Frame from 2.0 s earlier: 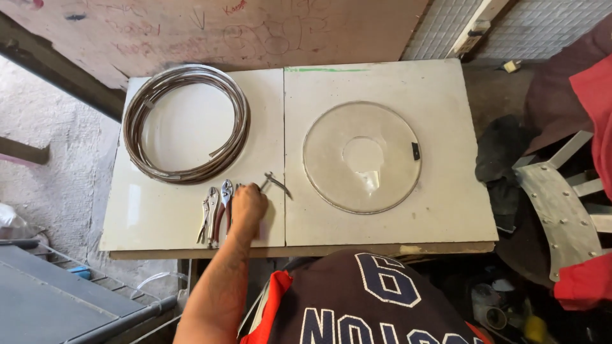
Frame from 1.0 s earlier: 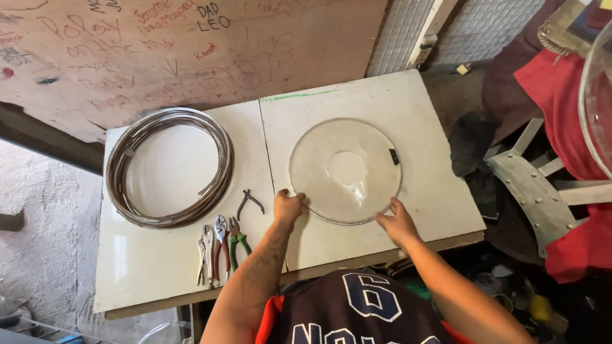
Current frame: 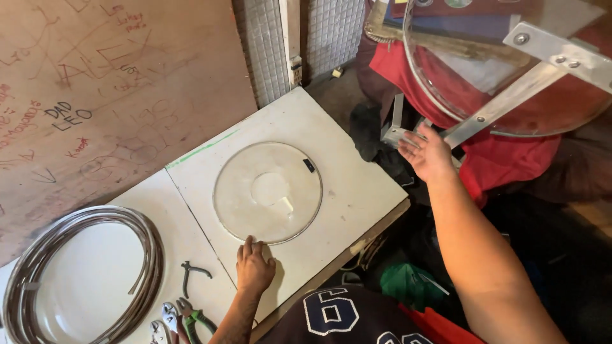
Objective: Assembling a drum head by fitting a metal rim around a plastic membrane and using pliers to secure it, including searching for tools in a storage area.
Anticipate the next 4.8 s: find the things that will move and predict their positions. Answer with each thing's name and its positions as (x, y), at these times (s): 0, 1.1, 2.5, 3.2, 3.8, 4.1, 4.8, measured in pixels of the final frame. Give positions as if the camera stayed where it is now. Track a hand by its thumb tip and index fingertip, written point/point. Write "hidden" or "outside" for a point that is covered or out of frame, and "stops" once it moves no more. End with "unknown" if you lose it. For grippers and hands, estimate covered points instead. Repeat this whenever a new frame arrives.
large clear drum head with metal rim: (512, 53) (512, 53) outside outside (410, 88) (275, 158) (283, 209)
left hand: (270, 260)/(260, 241) (418, 94)/(407, 94) outside outside (290, 225)/(282, 220) (253, 288)/(242, 287) (251, 290)/(244, 294)
right hand: (421, 126)/(413, 131) (545, 141)/(539, 147) outside outside (493, 226)/(501, 209) (377, 215)/(382, 200) (356, 229)/(366, 221)

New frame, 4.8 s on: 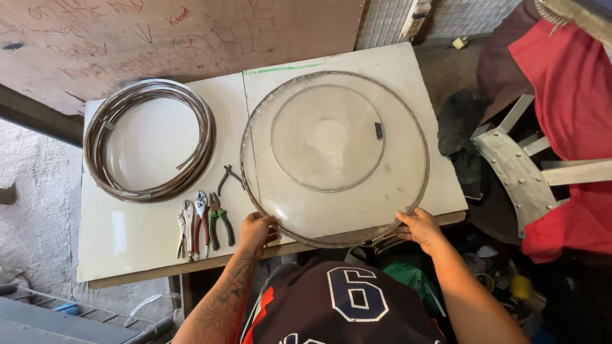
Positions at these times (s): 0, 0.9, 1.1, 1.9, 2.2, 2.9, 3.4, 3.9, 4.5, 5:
large clear drum head with metal rim: (334, 160) (338, 137) (336, 137) (338, 140) (342, 142) (348, 146) stops
left hand: (274, 216)/(266, 216) (275, 200)/(273, 187) (273, 204)/(275, 198) (292, 208)/(291, 207) (297, 216)/(297, 217) (244, 166)/(244, 179) (252, 175)/(253, 184) stops
right hand: (396, 212)/(408, 210) (410, 190)/(405, 185) (398, 192)/(395, 191) (401, 196)/(394, 203) (398, 201)/(394, 208) (391, 207)/(398, 213) stops

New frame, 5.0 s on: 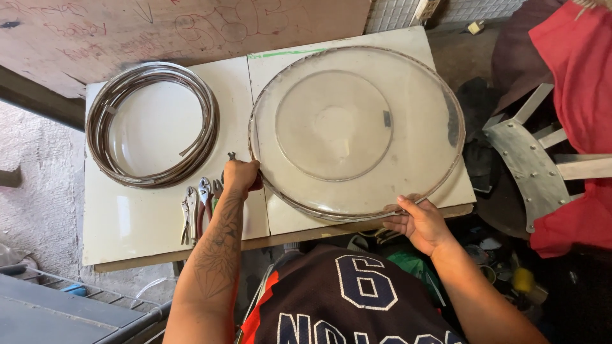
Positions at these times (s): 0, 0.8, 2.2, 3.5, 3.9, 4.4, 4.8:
large clear drum head with metal rim: (357, 133) (333, 127) (324, 128) (334, 131) (338, 124) stops
left hand: (259, 165)/(255, 173) (290, 203)/(293, 205) (286, 199)/(288, 201) (316, 210)/(317, 216) (355, 207)/(356, 212) (362, 207)/(362, 211) (361, 204)/(360, 207)
right hand: (398, 197)/(405, 203) (369, 186)/(358, 199) (352, 195)/(341, 200) (372, 201)/(369, 206) (407, 194)/(398, 196) (414, 193)/(402, 195) (417, 190)/(404, 193)

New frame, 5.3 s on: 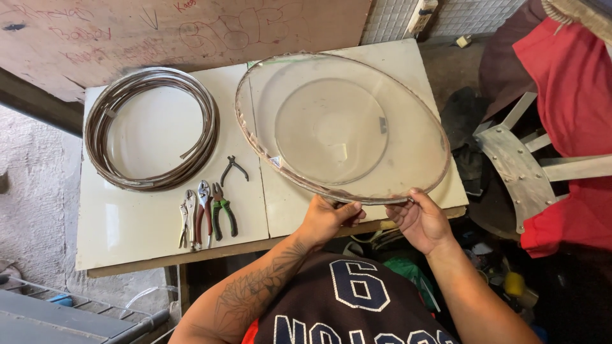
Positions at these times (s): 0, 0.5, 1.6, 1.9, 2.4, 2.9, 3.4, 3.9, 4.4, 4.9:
large clear drum head with metal rim: (342, 128) (335, 123) (332, 122) (334, 122) (332, 121) (341, 122) stops
left hand: (363, 203)/(362, 207) (309, 185)/(309, 191) (302, 186)/(303, 190) (305, 186)/(304, 190) (288, 179)/(287, 182) (297, 180)/(295, 187) (301, 178)/(300, 186) (304, 179)/(302, 185) (306, 181)/(304, 188) (307, 180)/(303, 190)
right hand: (412, 191)/(406, 196) (375, 188)/(371, 193) (357, 183)/(357, 188) (358, 182)/(357, 187) (349, 188)/(340, 190) (365, 179)/(344, 187) (361, 177)/(343, 184) stops

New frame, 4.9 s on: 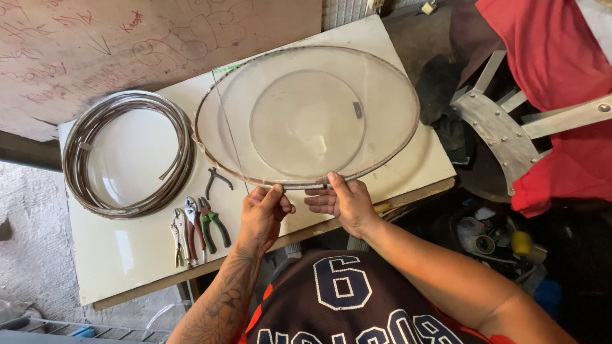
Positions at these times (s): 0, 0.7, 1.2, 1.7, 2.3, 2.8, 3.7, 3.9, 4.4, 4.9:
large clear drum head with metal rim: (307, 117) (305, 119) (305, 117) (312, 123) (307, 119) (308, 119) (304, 116) (303, 115) (300, 116) (293, 115)
left hand: (281, 184)/(279, 194) (271, 178)/(271, 190) (281, 182)/(279, 193) (288, 195)/(285, 204) (287, 192)/(284, 202) (287, 194)/(284, 203) (280, 185)/(277, 195) (281, 185)/(278, 196) (273, 186)/(271, 196) (267, 183)/(268, 192)
right hand: (332, 172)/(315, 182) (314, 178)/(302, 191) (347, 180)/(327, 195) (326, 188)/(324, 216) (323, 192)/(323, 210) (318, 192)/(317, 208) (323, 194)/(339, 201) (326, 193)/(347, 196) (310, 197)/(318, 181) (299, 193)/(309, 178)

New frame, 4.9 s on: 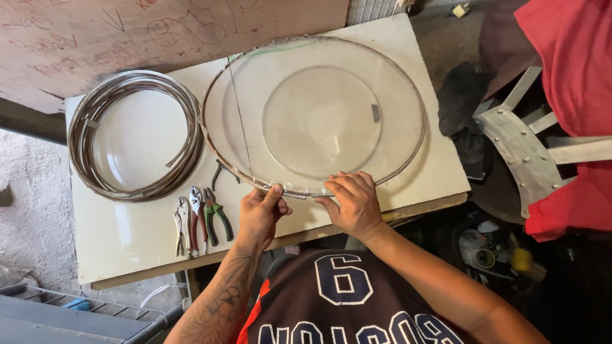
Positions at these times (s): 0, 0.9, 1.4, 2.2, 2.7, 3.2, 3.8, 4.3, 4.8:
left hand: (279, 184)/(279, 193) (278, 184)/(279, 193) (278, 185)/(281, 194) (280, 185)/(281, 197) (281, 183)/(279, 199) (283, 184)/(282, 199) (284, 184)/(289, 198) (285, 186)/(289, 201) (291, 185)/(294, 200)

